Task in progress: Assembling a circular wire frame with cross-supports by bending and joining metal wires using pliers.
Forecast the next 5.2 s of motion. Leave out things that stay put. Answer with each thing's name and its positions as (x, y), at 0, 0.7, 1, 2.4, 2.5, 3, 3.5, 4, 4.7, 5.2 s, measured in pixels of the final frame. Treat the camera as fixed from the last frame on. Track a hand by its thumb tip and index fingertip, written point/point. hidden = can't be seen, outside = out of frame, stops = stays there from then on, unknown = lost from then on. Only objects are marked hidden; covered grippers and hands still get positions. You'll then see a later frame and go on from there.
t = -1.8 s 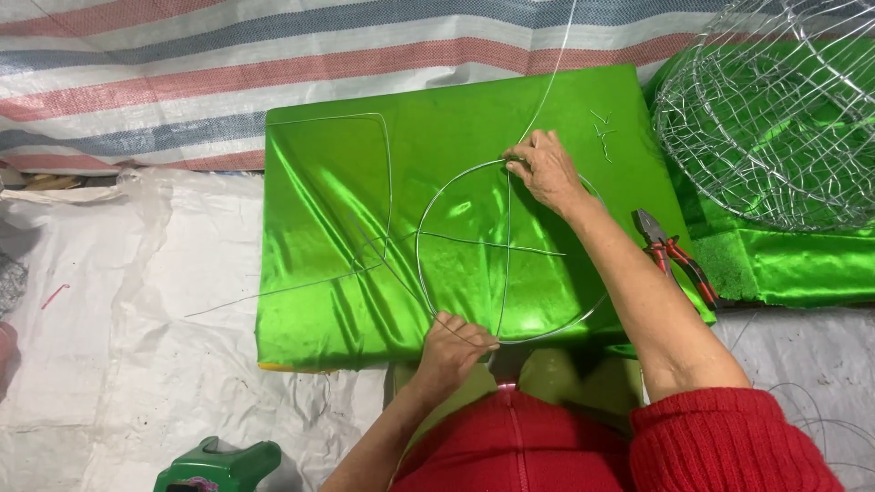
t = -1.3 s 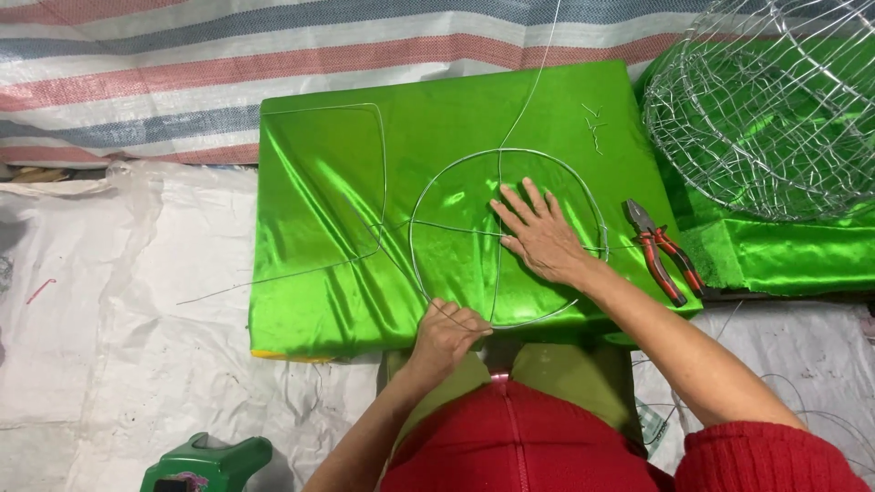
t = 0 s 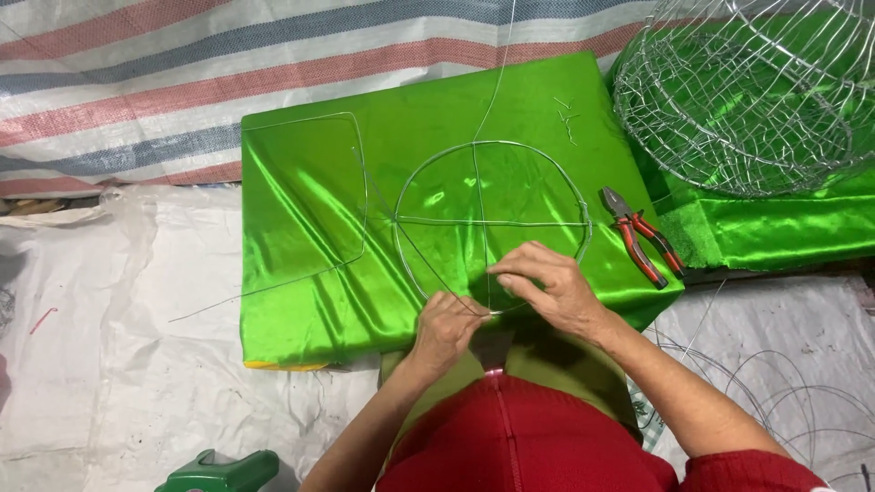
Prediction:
circular wire frame with cross-supports: (489, 224) (494, 222) (489, 223) (485, 226) (484, 226) (482, 226) (470, 231) (502, 239) (496, 226) (481, 225)
left hand: (487, 319)/(483, 321) (489, 313)/(478, 331) (491, 323)/(481, 335) (495, 321)/(493, 317) (495, 320)/(494, 318) (486, 320)/(485, 325) (488, 328)/(489, 323) (505, 344)/(503, 342) (499, 328)/(496, 327) (484, 321)/(483, 320)
right hand: (499, 281)/(488, 275) (482, 317)/(491, 326) (494, 307)/(494, 319) (484, 261)/(473, 229) (483, 262)/(473, 228) (467, 342)/(457, 337) (543, 221)/(532, 213) (494, 227)/(497, 241) (494, 220)/(493, 228) (492, 281)/(471, 274)

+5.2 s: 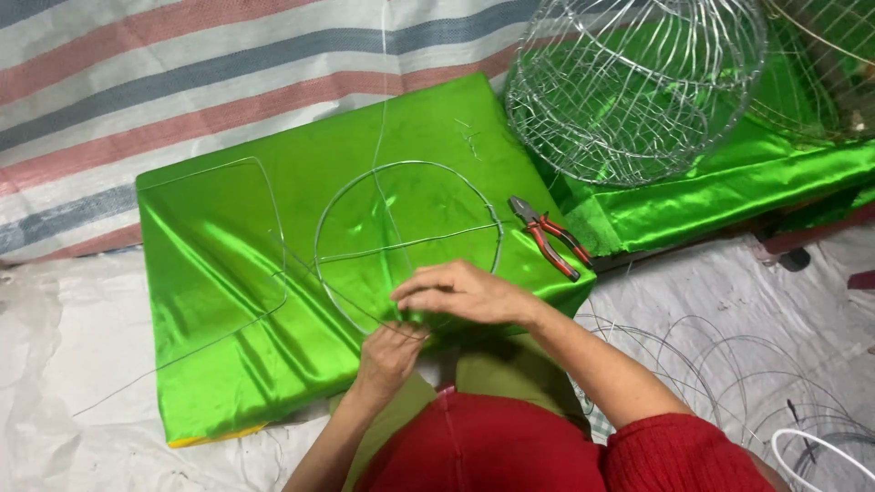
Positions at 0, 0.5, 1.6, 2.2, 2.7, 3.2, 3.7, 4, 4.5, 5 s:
circular wire frame with cross-supports: (406, 245) (404, 246) (399, 247) (388, 244) (396, 230) (401, 232) stops
left hand: (424, 339)/(424, 338) (417, 334)/(414, 342) (428, 337)/(423, 344) (408, 331)/(405, 336) (412, 342)/(414, 336) (411, 336)/(410, 335) (413, 332)/(413, 334) (415, 332)/(413, 335) (414, 325)/(414, 334) (416, 330)/(407, 338)
right hand: (412, 301)/(394, 297) (404, 340)/(400, 342) (413, 289)/(423, 304) (503, 213)/(514, 214) (501, 207)/(472, 204) (498, 211)/(471, 209) (489, 226)/(485, 257) (461, 253)/(457, 245) (377, 280)/(338, 299) (402, 255)/(377, 251)

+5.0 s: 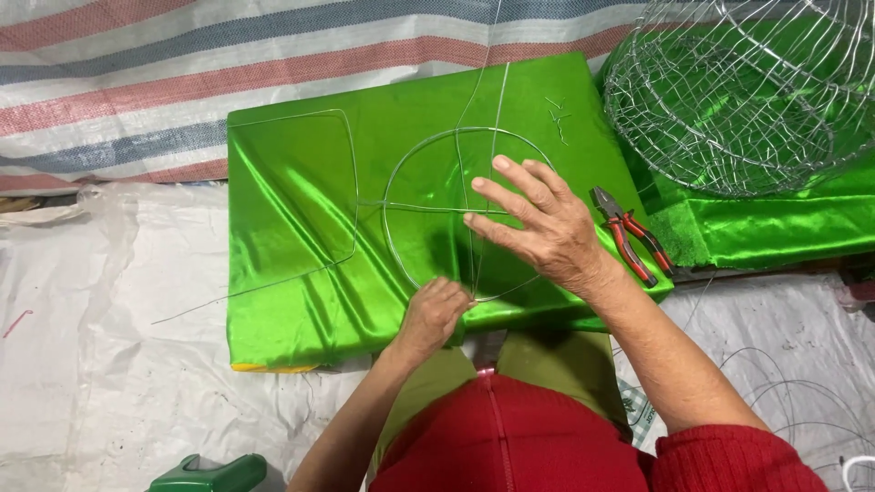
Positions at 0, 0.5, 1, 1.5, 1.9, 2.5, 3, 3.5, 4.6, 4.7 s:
circular wire frame with cross-supports: (472, 210) (473, 209) (471, 204) (476, 195) (480, 191) (484, 196) (482, 188) (480, 176) (474, 180) (473, 180)
left hand: (471, 304)/(460, 310) (468, 298)/(464, 301) (467, 287)/(461, 293) (460, 274)/(459, 281) (460, 271)/(461, 276) (466, 279)/(465, 285) (457, 267)/(456, 273) (457, 254)/(456, 254) (456, 262)/(454, 254) (457, 262)/(455, 258)
right hand: (484, 224)/(463, 215) (488, 210)/(505, 187) (482, 204)/(497, 207) (505, 188)/(504, 168) (541, 226)/(537, 215) (501, 173)/(483, 162) (527, 218)/(511, 205) (585, 267)/(564, 267) (543, 288)/(530, 285) (546, 298)/(531, 299)

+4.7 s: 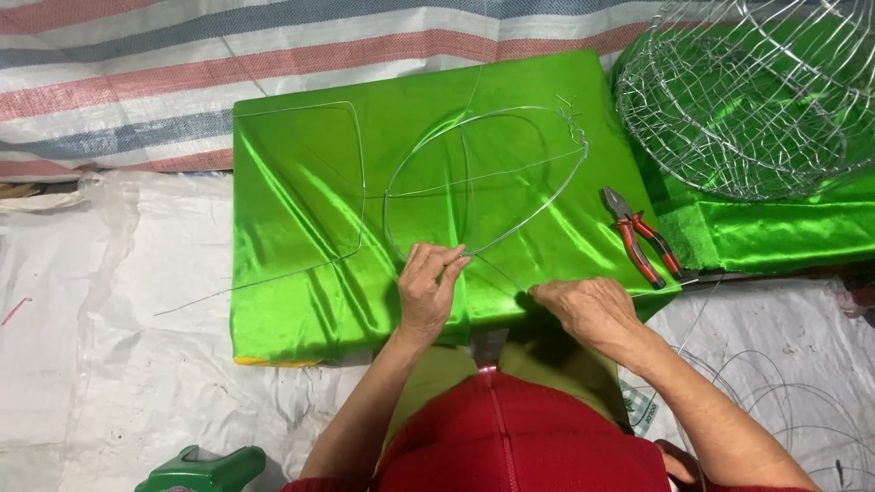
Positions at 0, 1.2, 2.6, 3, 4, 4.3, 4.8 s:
circular wire frame with cross-supports: (481, 176) (484, 175) (489, 174) (481, 171) (503, 167) (496, 188) (470, 200)
left hand: (463, 259)/(462, 254) (481, 265)/(481, 270) (492, 258)/(483, 269) (485, 265)/(477, 265) (423, 190)/(413, 176) (434, 238)/(425, 220) (364, 203)/(368, 192)
right hand: (552, 297)/(536, 297) (450, 264)/(480, 280) (488, 233)/(479, 219) (477, 280)/(474, 269) (567, 223)/(589, 192) (582, 216)/(589, 200) (568, 213)/(562, 184)

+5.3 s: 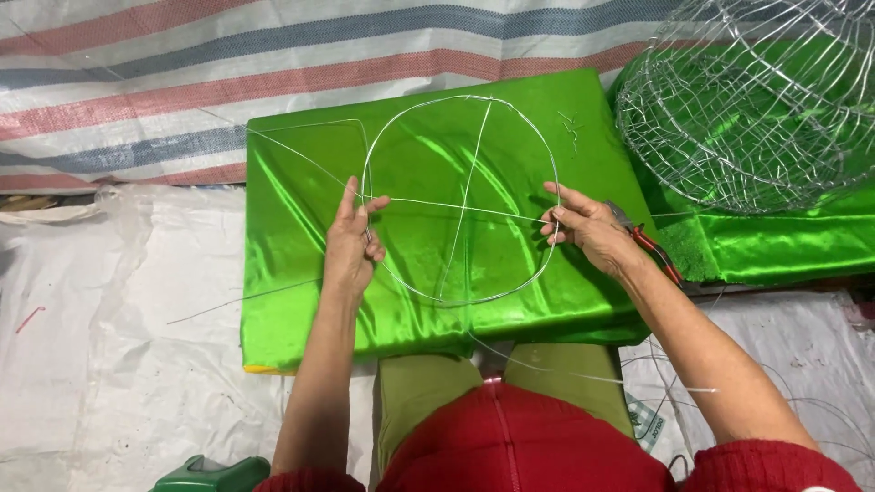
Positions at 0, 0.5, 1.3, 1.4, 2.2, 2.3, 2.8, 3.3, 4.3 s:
circular wire frame with cross-supports: (462, 202) (466, 200) (461, 212) (463, 215) (475, 226) (475, 226) (475, 224) (473, 225) (469, 232)
left hand: (361, 208)/(353, 181) (369, 217)/(369, 204) (367, 222)/(367, 213) (372, 223)/(372, 215) (430, 237)/(411, 245) (464, 248)/(449, 235) (503, 285)/(489, 243) (501, 295)/(490, 246) (389, 291)/(369, 289)
right hand: (557, 209)/(550, 184) (568, 198)/(558, 210) (556, 206)/(558, 218) (558, 205)/(561, 217) (564, 209)/(567, 218) (565, 209)/(568, 218) (581, 189)/(579, 202) (564, 167)/(572, 192) (497, 255)/(495, 242)

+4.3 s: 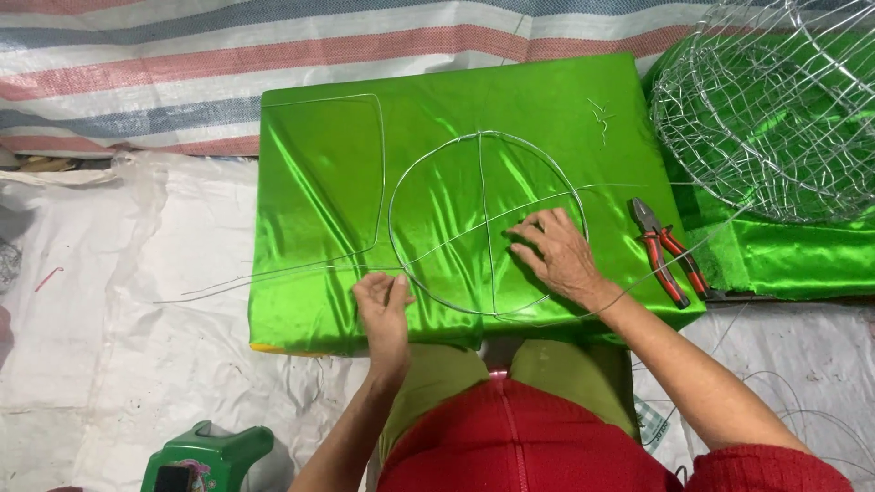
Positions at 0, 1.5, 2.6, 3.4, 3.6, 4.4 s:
circular wire frame with cross-supports: (488, 223) (484, 229) (484, 213) (497, 202) (498, 204) (507, 201)
left hand: (402, 279)/(382, 277) (386, 247)/(390, 246) (381, 222)/(386, 214) (389, 218)/(396, 213) (390, 216)/(397, 212) (401, 212)/(409, 207)
right hand: (515, 248)/(514, 234) (596, 203)/(621, 188) (582, 211)/(588, 192) (609, 167)/(600, 184) (606, 171)/(599, 191) (614, 171)/(606, 191)

